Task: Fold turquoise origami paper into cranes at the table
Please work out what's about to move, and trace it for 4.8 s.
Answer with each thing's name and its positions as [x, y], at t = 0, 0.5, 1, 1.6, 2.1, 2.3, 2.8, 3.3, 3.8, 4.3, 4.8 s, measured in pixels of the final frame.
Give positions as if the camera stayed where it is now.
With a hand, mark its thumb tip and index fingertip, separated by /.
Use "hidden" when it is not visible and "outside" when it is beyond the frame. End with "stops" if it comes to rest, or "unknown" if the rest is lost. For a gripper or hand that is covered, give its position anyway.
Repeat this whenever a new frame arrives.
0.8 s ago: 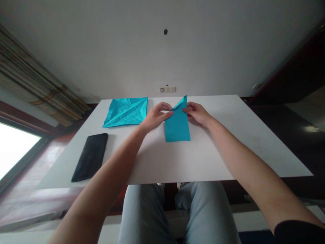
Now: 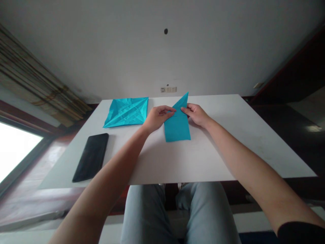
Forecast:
folded turquoise origami paper: [178, 122] [177, 124] [177, 120] [176, 119] [177, 116] [181, 108] [171, 102] [174, 106] [176, 113] [179, 113] [182, 115]
left hand: [176, 113]/[175, 112] [178, 116]/[172, 110] [177, 111]/[170, 111] [175, 110]/[168, 113] [173, 107]/[168, 108] [172, 103]/[166, 103] [171, 104]/[167, 104] [171, 106]/[163, 99] [173, 110]/[174, 109] [173, 107]/[167, 108] [175, 110]/[169, 114]
right hand: [180, 108]/[180, 111] [178, 111]/[178, 113] [183, 102]/[181, 110] [181, 106]/[180, 113] [178, 109]/[180, 108] [182, 103]/[183, 102] [184, 104]/[179, 103] [177, 112]/[176, 113] [176, 116]/[172, 112] [178, 109]/[177, 111] [183, 102]/[185, 114]

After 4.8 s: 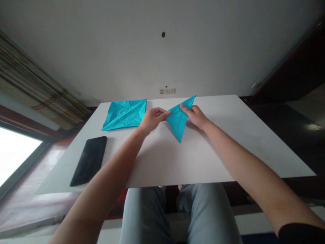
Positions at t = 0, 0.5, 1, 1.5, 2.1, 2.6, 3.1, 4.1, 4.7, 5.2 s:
folded turquoise origami paper: [180, 117] [178, 116] [178, 112] [174, 108] [178, 110] [185, 115] [178, 123] [178, 126] [176, 125] [174, 128]
left hand: [173, 112]/[167, 115] [172, 110]/[167, 115] [171, 107]/[166, 112] [165, 101]/[163, 109] [169, 104]/[165, 109] [175, 112]/[176, 109] [174, 107]/[174, 115] [178, 129]/[178, 118] [177, 140]/[174, 118] [169, 127]/[173, 124]
right hand: [180, 104]/[183, 115] [188, 101]/[183, 110] [185, 102]/[184, 111] [179, 114]/[178, 111] [177, 115]/[176, 109] [179, 109]/[181, 105] [177, 113]/[174, 113] [180, 120]/[177, 117] [182, 139]/[173, 120] [181, 135]/[173, 120]

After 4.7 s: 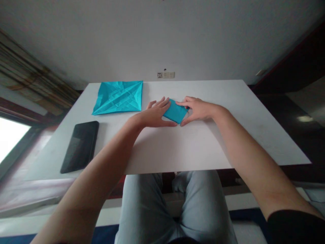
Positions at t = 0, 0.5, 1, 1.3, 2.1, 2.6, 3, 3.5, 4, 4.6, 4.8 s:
left hand: [176, 127]/[174, 103] [168, 113]/[173, 110] [169, 114]/[171, 110] [170, 116]/[171, 111] [170, 109]/[167, 106] [172, 113]/[171, 107] [172, 115]/[176, 109] [175, 117]/[177, 108] [177, 120]/[176, 107] [172, 111]/[170, 104] [172, 113]/[166, 106]
right hand: [181, 126]/[172, 106] [181, 122]/[173, 105] [184, 117]/[175, 109] [179, 119]/[175, 111] [180, 105]/[172, 99] [182, 112]/[177, 106] [181, 112]/[184, 111] [179, 107]/[182, 103] [179, 109]/[181, 104] [176, 111]/[178, 105] [176, 112]/[179, 105]

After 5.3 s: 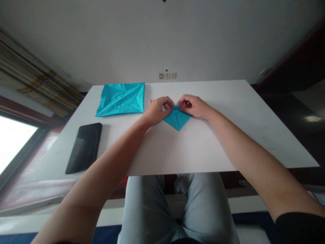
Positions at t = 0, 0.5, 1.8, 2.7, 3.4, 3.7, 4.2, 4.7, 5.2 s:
folded turquoise origami paper: [177, 117] [176, 120] [176, 117] [176, 117] [176, 116] [178, 114] [178, 115] [179, 111] [179, 108]
left hand: [170, 111]/[172, 107] [176, 116]/[174, 112] [171, 110]/[173, 101] [170, 116]/[170, 109] [172, 112]/[170, 110] [173, 106]/[168, 104] [170, 108]/[171, 103] [171, 105]/[170, 100] [167, 104]/[169, 98]
right hand: [178, 111]/[180, 108] [178, 112]/[178, 112] [178, 105]/[183, 103] [181, 120]/[183, 114] [181, 115]/[183, 111] [181, 107]/[184, 108] [179, 107]/[180, 104] [185, 126]/[175, 105] [183, 106]/[184, 107]

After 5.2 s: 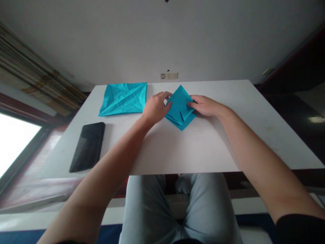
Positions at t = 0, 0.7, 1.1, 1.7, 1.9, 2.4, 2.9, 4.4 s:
folded turquoise origami paper: [181, 108] [182, 109] [182, 109] [182, 111] [183, 111] [184, 112] [184, 113] [181, 118]
left hand: [170, 104]/[172, 98] [176, 113]/[180, 99] [178, 116]/[182, 86] [179, 117]/[183, 93] [181, 116]/[180, 92] [183, 118]/[181, 103] [182, 123]/[182, 105] [177, 116]/[173, 107]
right hand: [185, 106]/[187, 107] [181, 116]/[180, 97] [181, 97]/[182, 100] [182, 96]/[183, 99] [183, 103]/[184, 95] [180, 103]/[185, 90] [188, 103]/[190, 90] [184, 114]/[185, 99]

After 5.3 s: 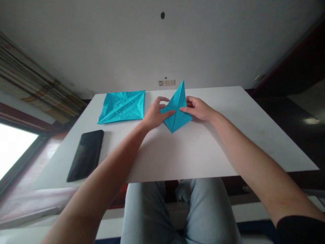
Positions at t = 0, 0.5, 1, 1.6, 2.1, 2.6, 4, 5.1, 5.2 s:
folded turquoise origami paper: [177, 110] [179, 107] [175, 103] [177, 114] stops
left hand: [175, 112]/[168, 102] [173, 107]/[170, 104] [171, 95]/[176, 100] [170, 116]/[170, 103] [178, 132]/[179, 114] [173, 114]/[171, 117] [178, 128]/[176, 120] [181, 129]/[180, 113] [182, 130]/[181, 114]
right hand: [178, 110]/[180, 105] [178, 106]/[182, 100] [176, 101]/[175, 98] [178, 116]/[177, 110] [182, 127]/[176, 114] [181, 115]/[180, 117] [183, 126]/[180, 118] [180, 115]/[180, 111] [180, 114]/[182, 111]

